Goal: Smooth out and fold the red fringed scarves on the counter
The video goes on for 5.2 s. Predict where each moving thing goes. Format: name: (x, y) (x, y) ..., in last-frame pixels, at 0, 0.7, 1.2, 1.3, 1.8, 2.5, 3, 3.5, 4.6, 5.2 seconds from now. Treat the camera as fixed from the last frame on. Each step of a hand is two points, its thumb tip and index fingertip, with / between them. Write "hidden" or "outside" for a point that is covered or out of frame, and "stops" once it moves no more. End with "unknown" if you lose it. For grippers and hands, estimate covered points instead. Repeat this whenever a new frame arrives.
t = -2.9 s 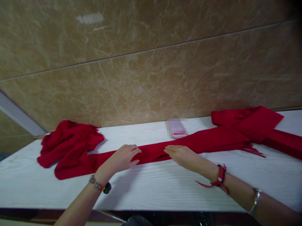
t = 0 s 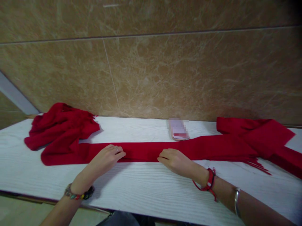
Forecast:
red fringed scarf: (144, 152) (133, 152) (131, 153) (131, 152) (129, 153) (128, 153) (131, 151) (130, 153) (138, 153) (136, 152)
left hand: (120, 155)/(125, 157) (118, 155)/(122, 156) (117, 156)/(121, 157) (117, 158)/(121, 157) (107, 158)/(112, 161) (100, 164)/(111, 163) (123, 158)/(127, 148) (120, 159)/(124, 147) (126, 154)/(127, 148) (129, 157)/(128, 144)
right hand: (161, 160)/(160, 162) (138, 158)/(139, 161) (137, 159)/(138, 163) (137, 160)/(138, 163) (136, 162)/(135, 163) (135, 165)/(130, 160) (136, 174)/(127, 163) (136, 158)/(133, 145) (146, 159)/(152, 145) (138, 156)/(140, 145)

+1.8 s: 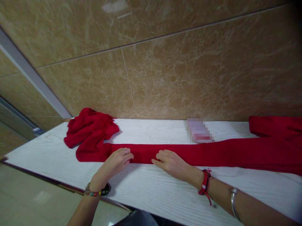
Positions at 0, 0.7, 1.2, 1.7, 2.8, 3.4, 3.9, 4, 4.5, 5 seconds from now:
red fringed scarf: (149, 154) (147, 154) (150, 152) (149, 154) (157, 154) (155, 153) (155, 153) (154, 153) (155, 153) (160, 153)
left hand: (128, 158)/(132, 160) (123, 162)/(132, 162) (143, 158)/(145, 148) (140, 159)/(143, 147) (146, 154)/(145, 148) (148, 157)/(146, 145) (145, 156)/(137, 144) (147, 156)/(144, 144) (150, 159)/(142, 145) (152, 158)/(151, 145)
right hand: (156, 164)/(155, 164) (155, 166)/(150, 161) (157, 175)/(148, 163) (156, 159)/(152, 146) (167, 161)/(171, 146) (157, 157)/(158, 146) (162, 160)/(162, 146) (161, 159)/(159, 146) (165, 159)/(164, 145) (166, 158)/(167, 143)

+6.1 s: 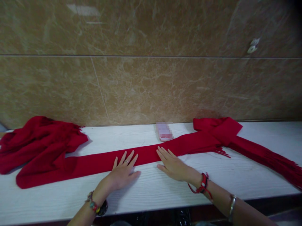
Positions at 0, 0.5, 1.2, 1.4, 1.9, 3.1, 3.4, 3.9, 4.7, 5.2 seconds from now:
red fringed scarf: (143, 155) (136, 156) (137, 156) (137, 156) (133, 156) (182, 120) (199, 128) (194, 137) (169, 146) (167, 146)
left hand: (140, 171)/(137, 156) (133, 166)/(132, 154) (128, 162)/(130, 152) (131, 157)/(132, 149) (135, 151)/(136, 149) (186, 110)/(186, 111) (209, 116)/(208, 118) (204, 128)/(204, 129) (148, 152)/(151, 150) (133, 147)/(140, 145)
right hand: (158, 165)/(157, 151) (148, 166)/(139, 162) (150, 163)/(144, 158) (145, 165)/(143, 164) (135, 168)/(135, 169) (201, 119)/(196, 120) (223, 126)/(217, 124) (218, 139)/(210, 134) (191, 144)/(183, 141) (194, 144)/(186, 140)

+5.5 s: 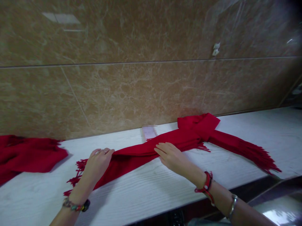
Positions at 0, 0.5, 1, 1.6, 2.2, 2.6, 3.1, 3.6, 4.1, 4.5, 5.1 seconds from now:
red fringed scarf: (147, 151) (139, 157) (139, 157) (140, 156) (142, 155) (142, 155) (143, 154) (148, 151) (151, 150) (153, 149) (155, 149)
left hand: (109, 155)/(114, 153) (97, 166)/(104, 162) (92, 167)/(101, 162) (87, 181)/(96, 177) (98, 183)/(103, 180) (86, 179)/(97, 177) (127, 174)/(130, 162) (141, 170)/(147, 159) (137, 169)/(139, 156) (123, 159)/(122, 159) (129, 160)/(138, 157)
right hand: (160, 154)/(155, 149) (148, 157)/(146, 157) (146, 154)/(146, 156) (149, 154)/(148, 155) (152, 156)/(147, 158) (154, 157)/(149, 159) (155, 154)/(153, 157) (159, 154)/(155, 157) (165, 155)/(159, 153) (175, 149)/(168, 146) (189, 147)/(174, 142)

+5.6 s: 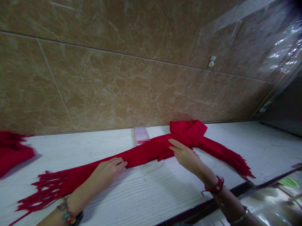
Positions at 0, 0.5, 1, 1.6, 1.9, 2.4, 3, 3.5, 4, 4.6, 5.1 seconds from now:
red fringed scarf: (146, 153) (143, 155) (139, 156) (146, 152) (152, 147) (156, 146) (158, 148) (165, 146) (153, 151) (137, 157) (139, 157)
left hand: (122, 166)/(127, 165) (119, 165)/(124, 166) (121, 174)/(120, 174) (124, 178)/(130, 162) (147, 166)/(150, 153) (148, 155)/(151, 151) (151, 161)/(155, 154) (162, 150)/(164, 141) (148, 162)/(148, 145) (121, 179)/(125, 167) (121, 178)/(125, 166)
right hand: (175, 153)/(165, 150) (152, 158)/(150, 159) (150, 162)/(145, 158) (180, 148)/(181, 139) (169, 138)/(168, 130) (175, 148)/(170, 143) (180, 149)/(174, 144) (171, 145)/(169, 140) (169, 142)/(168, 132) (137, 176)/(130, 170) (139, 176)/(127, 174)

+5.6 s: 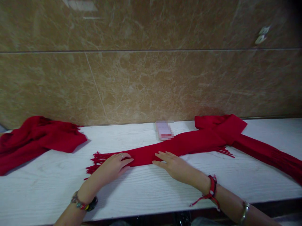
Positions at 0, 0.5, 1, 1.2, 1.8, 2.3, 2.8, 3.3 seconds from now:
left hand: (128, 165)/(134, 161) (117, 166)/(122, 167) (101, 170)/(106, 173) (98, 174)/(108, 174) (78, 166)/(82, 167) (72, 176)/(79, 175) (91, 165)/(98, 162) (99, 165)/(108, 161)
right hand: (165, 165)/(153, 162) (147, 175)/(139, 166) (148, 176)/(139, 166) (148, 175)/(138, 166) (135, 181)/(129, 167) stops

